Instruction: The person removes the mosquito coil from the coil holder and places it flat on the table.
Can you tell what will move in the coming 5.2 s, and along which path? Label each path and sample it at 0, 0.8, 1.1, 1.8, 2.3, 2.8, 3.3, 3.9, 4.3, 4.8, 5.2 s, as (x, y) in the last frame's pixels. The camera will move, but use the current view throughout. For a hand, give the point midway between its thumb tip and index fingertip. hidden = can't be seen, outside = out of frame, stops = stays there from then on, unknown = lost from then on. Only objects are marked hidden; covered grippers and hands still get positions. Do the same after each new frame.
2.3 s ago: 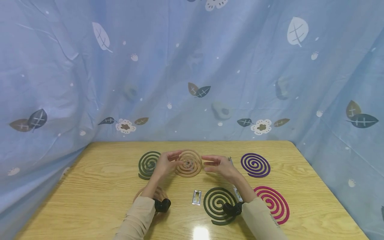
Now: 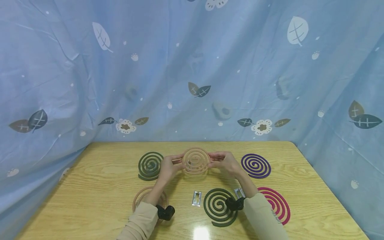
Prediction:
tan mosquito coil: (196, 161) (200, 163) (203, 165) (207, 167) (211, 169) stops
left hand: (185, 161) (190, 163) (192, 165) (196, 168) (201, 170) stops
right hand: (209, 161) (214, 163) (217, 165) (221, 166) (225, 169) (226, 172) stops

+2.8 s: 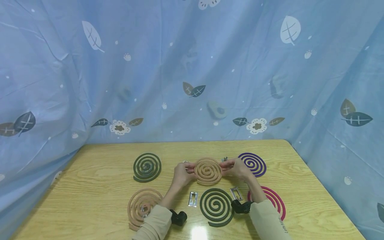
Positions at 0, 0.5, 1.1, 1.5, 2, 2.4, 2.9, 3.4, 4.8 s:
left hand: (198, 172) (199, 174) (198, 172) (198, 172) (198, 172) (197, 172) (197, 171) (197, 168) (134, 203)
right hand: (222, 171) (223, 172) (222, 172) (222, 172) (222, 172) (222, 172) (224, 170) (227, 166) (170, 209)

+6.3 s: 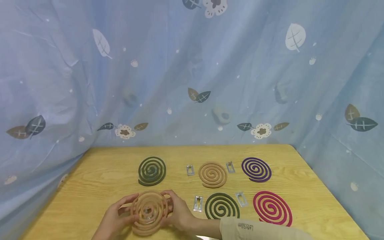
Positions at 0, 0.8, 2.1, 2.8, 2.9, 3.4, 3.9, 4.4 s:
tan mosquito coil: (149, 211) (165, 202) (178, 207) (177, 212) stops
left hand: (139, 207) (151, 201) (165, 208) (165, 214) (165, 215) (163, 214) (162, 212) (164, 215)
right hand: (161, 210) (177, 202) (193, 208) (193, 215) stops

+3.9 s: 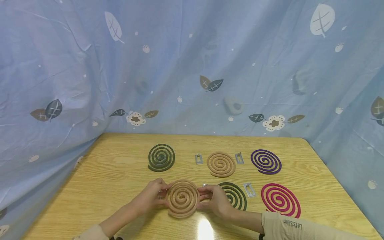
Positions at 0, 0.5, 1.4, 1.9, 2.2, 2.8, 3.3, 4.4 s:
left hand: (170, 198) (172, 201) (172, 198) (172, 198) (172, 199) (172, 198) (171, 187) (150, 161)
right hand: (197, 202) (198, 201) (198, 201) (198, 201) (198, 201) (198, 200) (201, 190) (181, 161)

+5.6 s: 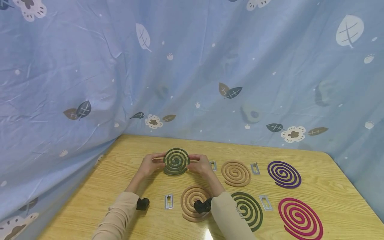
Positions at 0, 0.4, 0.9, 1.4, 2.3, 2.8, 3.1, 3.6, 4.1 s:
dark green mosquito coil: (176, 161) (176, 161) (178, 160) (181, 161) (186, 165) (190, 166) (192, 167) (195, 167) (196, 169)
left hand: (165, 160) (165, 160) (166, 160) (168, 164) (174, 167) (178, 168) (180, 167) (184, 168) (183, 170)
right hand: (188, 163) (188, 161) (188, 162) (193, 163) (198, 166) (203, 168) (205, 168) (208, 169) (209, 172)

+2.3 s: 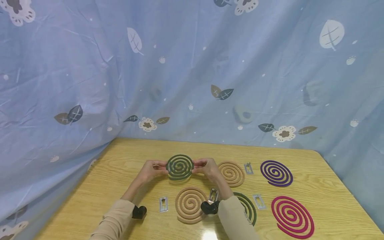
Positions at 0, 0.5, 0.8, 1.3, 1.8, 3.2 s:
dark green mosquito coil: (180, 167) (184, 168) (186, 168) stops
left hand: (168, 170) (173, 170) (174, 169) stops
right hand: (193, 168) (197, 169) (199, 170) (202, 170) stops

